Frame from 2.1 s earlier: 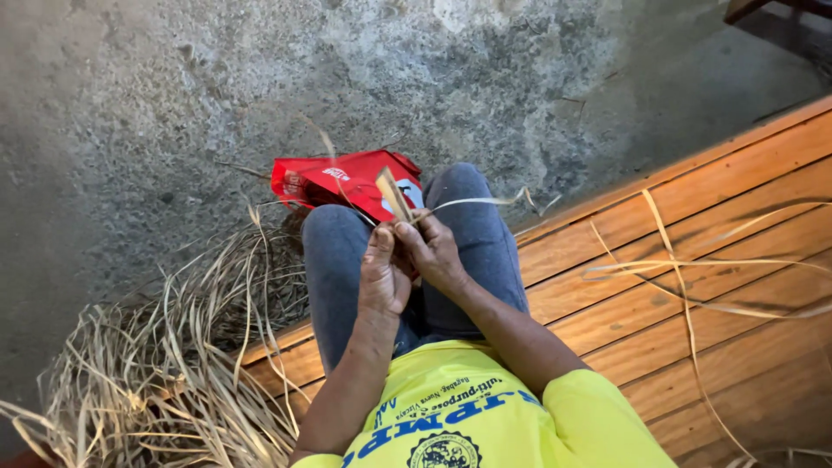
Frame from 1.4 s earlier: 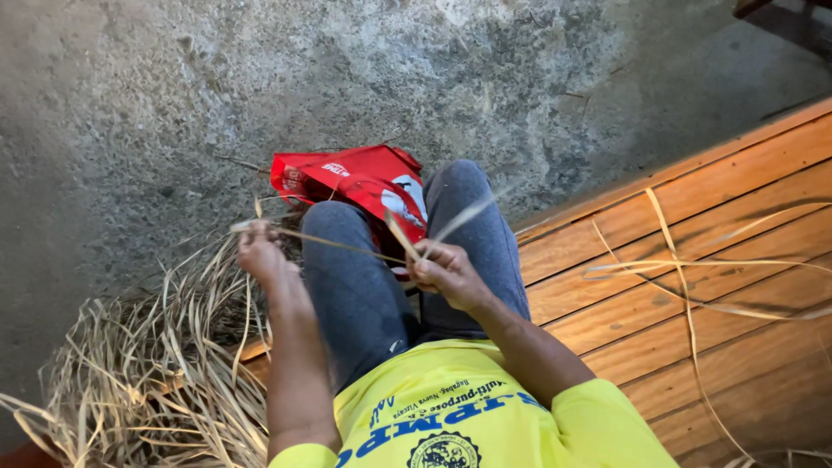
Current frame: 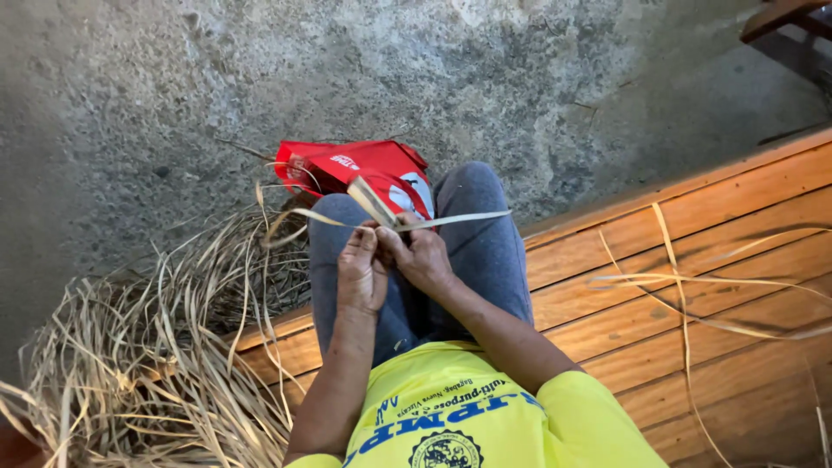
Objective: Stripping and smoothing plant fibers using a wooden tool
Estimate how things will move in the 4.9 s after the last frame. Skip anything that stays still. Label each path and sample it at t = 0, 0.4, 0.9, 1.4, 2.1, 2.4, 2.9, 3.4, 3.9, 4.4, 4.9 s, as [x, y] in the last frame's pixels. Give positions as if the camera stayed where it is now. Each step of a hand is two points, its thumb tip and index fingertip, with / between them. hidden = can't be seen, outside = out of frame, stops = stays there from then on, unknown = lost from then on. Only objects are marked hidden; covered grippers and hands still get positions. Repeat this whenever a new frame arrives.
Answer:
flat wooden stripping tool: [374, 207] [399, 224] [547, 223] [454, 192] [407, 230] [419, 253] [599, 221] [685, 270] [359, 269] [399, 219] [309, 213]
long dried fiber strip: [370, 227] [356, 215] [397, 216] [412, 213] [373, 190] [341, 171] [262, 170] [316, 151] [190, 241] [230, 228] [321, 190]
left hand: [370, 229]/[372, 224] [324, 192]/[328, 194] [240, 182]/[249, 182] [425, 205]/[435, 199] [371, 177]/[379, 180] [339, 157]/[347, 162] [271, 171]/[274, 167] [322, 166]/[322, 149] [164, 223]/[162, 223] [209, 200]/[205, 190] [324, 183]/[319, 180]
right hand: [379, 231]/[386, 227] [413, 246]/[406, 241] [558, 230]/[534, 239] [446, 217]/[449, 214] [416, 250]/[419, 245] [425, 273]/[427, 272] [589, 245]/[569, 233] [708, 254]/[679, 260] [374, 269]/[381, 291] [407, 232]/[412, 243] [330, 230]/[340, 209]

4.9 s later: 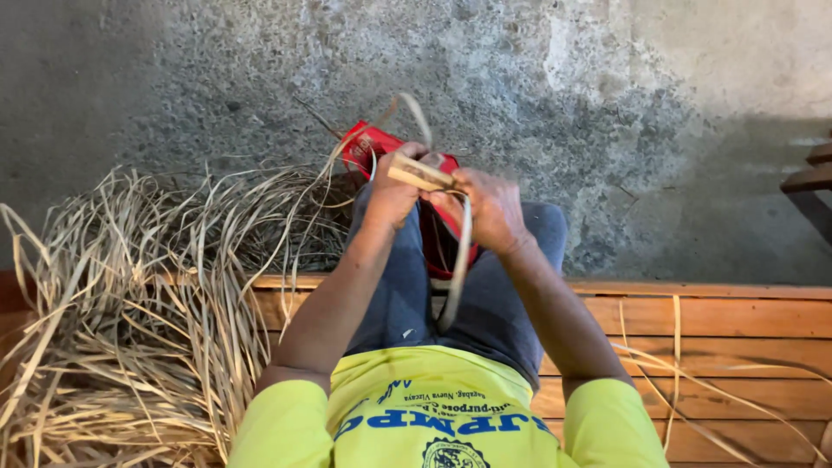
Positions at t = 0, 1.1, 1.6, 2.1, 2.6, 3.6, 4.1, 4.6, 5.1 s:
flat wooden stripping tool: [424, 177] [457, 208] [521, 218] [675, 237] [510, 186] [669, 230] [508, 197] [490, 222] [501, 264]
long dried fiber strip: [435, 162] [478, 206] [465, 228] [472, 206] [455, 129] [474, 204] [558, 217] [490, 241] [438, 227]
left hand: [435, 159]/[429, 155] [454, 223]/[459, 224] [419, 222]/[420, 224] [200, 141]/[206, 137] [451, 188]/[450, 158] [254, 132]/[235, 128] [484, 206]/[485, 199] [457, 220]/[462, 229] [375, 163]/[374, 172]
right hand: [437, 199]/[451, 185] [478, 230]/[470, 239] [534, 228]/[517, 249] [690, 251]/[652, 264] [505, 217]/[500, 213] [671, 262]/[636, 269] [503, 230]/[501, 233] [486, 243]/[484, 254] [506, 290]/[500, 293]

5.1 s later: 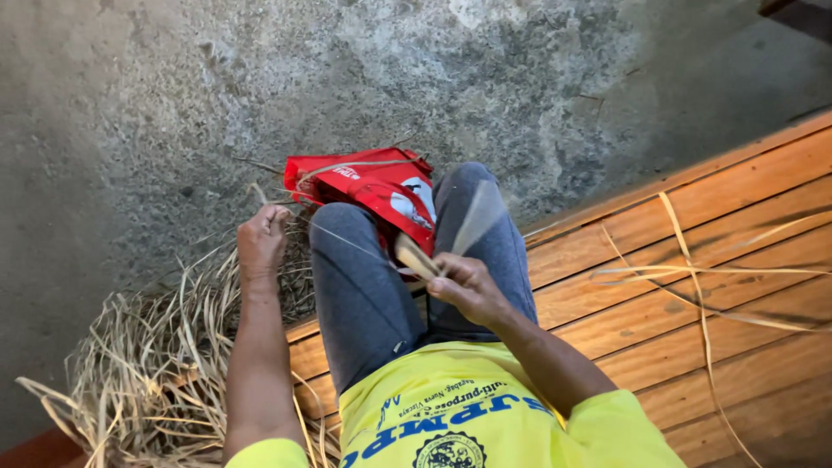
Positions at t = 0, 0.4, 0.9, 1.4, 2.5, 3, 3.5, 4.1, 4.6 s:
flat wooden stripping tool: [419, 260] [482, 272] [374, 196] [373, 201] [455, 378] [357, 188] [297, 252] [420, 344] [384, 231]
long dried fiber strip: [358, 247] [376, 255] [402, 217] [390, 222] [353, 307] [372, 258] [348, 197] [304, 305] [391, 299]
left hand: [282, 211]/[287, 218] [273, 211]/[275, 217] [383, 232]/[387, 221] [362, 224]/[378, 221] [226, 231]/[235, 233] [311, 190]/[310, 181] [279, 177]/[285, 175] [193, 268]/[199, 270] [323, 249]/[333, 251]
right hand: [432, 283]/[431, 287] [497, 282]/[499, 286] [394, 215]/[400, 237] [380, 228]/[386, 223] [481, 379]/[473, 369] [365, 224]/[379, 199] [316, 265]/[332, 248] [432, 353]/[440, 346] [405, 257]/[409, 257]

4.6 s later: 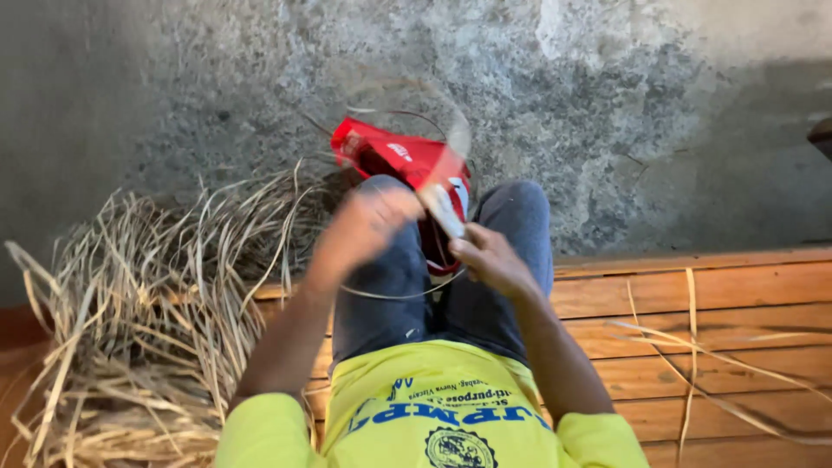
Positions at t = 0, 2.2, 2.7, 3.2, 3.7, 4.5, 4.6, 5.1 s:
flat wooden stripping tool: [445, 214] hidden hidden [428, 341] [531, 321] [629, 307] [653, 284] [506, 239]
long dried fiber strip: [435, 279] [756, 326] [741, 234] [567, 272] [444, 284] [572, 359] stops
left hand: [397, 209]/[404, 214] [247, 190]/[252, 170] [261, 230]/[263, 209] [475, 266]/[489, 268] [290, 230]/[288, 217] [278, 302]/[270, 304] [260, 304]/[255, 300] [281, 298]/[270, 293]
right hand: [458, 245]/[458, 248] outside [695, 370]/[683, 373] [455, 322]/[459, 322] [599, 332]/[596, 318] [619, 320]/[640, 342] [635, 300]/[653, 315] [505, 258]/[510, 259]

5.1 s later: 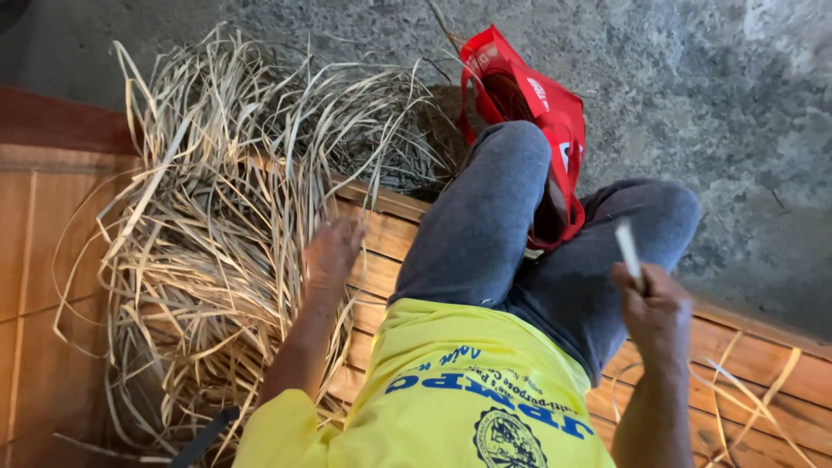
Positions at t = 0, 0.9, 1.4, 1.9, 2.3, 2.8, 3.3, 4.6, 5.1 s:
flat wooden stripping tool: [630, 257] [415, 244] outside [751, 234] [672, 240] outside [735, 268] [603, 193] [528, 203]
long dried fiber strip: hidden [399, 246] [760, 221] [708, 231] [662, 240] [745, 271] [643, 146] [655, 227] [569, 230]
left hand: [363, 225]/[352, 216] [370, 338]/[368, 317] [344, 371]/[343, 361] [314, 359]/[314, 347] [622, 253]/[638, 201] [391, 175]/[396, 149] [513, 183]/[513, 178] [562, 225]/[566, 223] [536, 234]/[535, 235]
right hand: [621, 277]/[625, 280] [407, 261]/[411, 276] outside outside [626, 243]/[616, 252] outside [737, 253]/[728, 250] [582, 222]/[587, 207] [530, 231]/[524, 237]

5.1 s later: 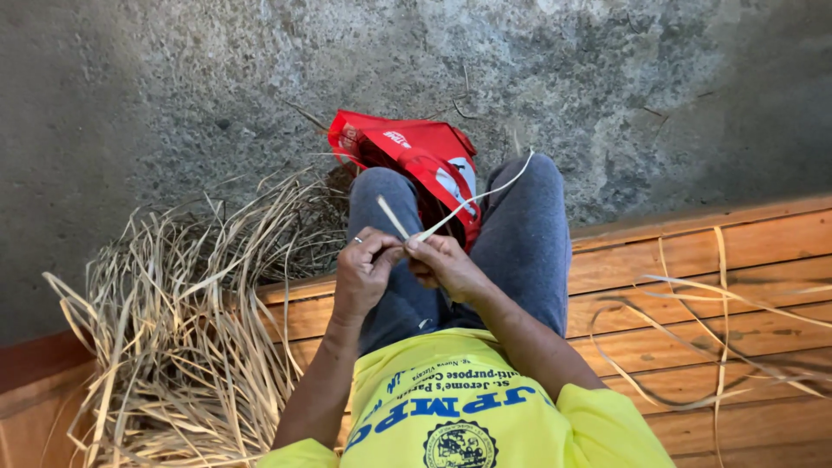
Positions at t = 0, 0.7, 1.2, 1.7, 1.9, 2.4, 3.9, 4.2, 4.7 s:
flat wooden stripping tool: [395, 222] [403, 217] [379, 237] [412, 219] [403, 236] [435, 211] [474, 221] [470, 223] [484, 213]
long dried fiber strip: [435, 227] [404, 245] [408, 242] [415, 247] [422, 245] [429, 211] [437, 255] [437, 260] [443, 255]
left hand: [404, 247]/[404, 248] [351, 266]/[349, 264] [392, 265]/[390, 264] [366, 269]/[377, 273] [397, 266]/[416, 281] [401, 261]/[403, 259] [432, 267]/[428, 270] [430, 267]/[426, 271] [442, 266]/[440, 270]
right hand: [410, 243]/[409, 250] [420, 237]/[418, 245] [398, 257]/[393, 257] [422, 243]/[419, 238] [419, 258]/[416, 245] [429, 242]/[433, 236] [443, 250]/[448, 248] [444, 252]/[443, 252] [453, 240]/[446, 241]

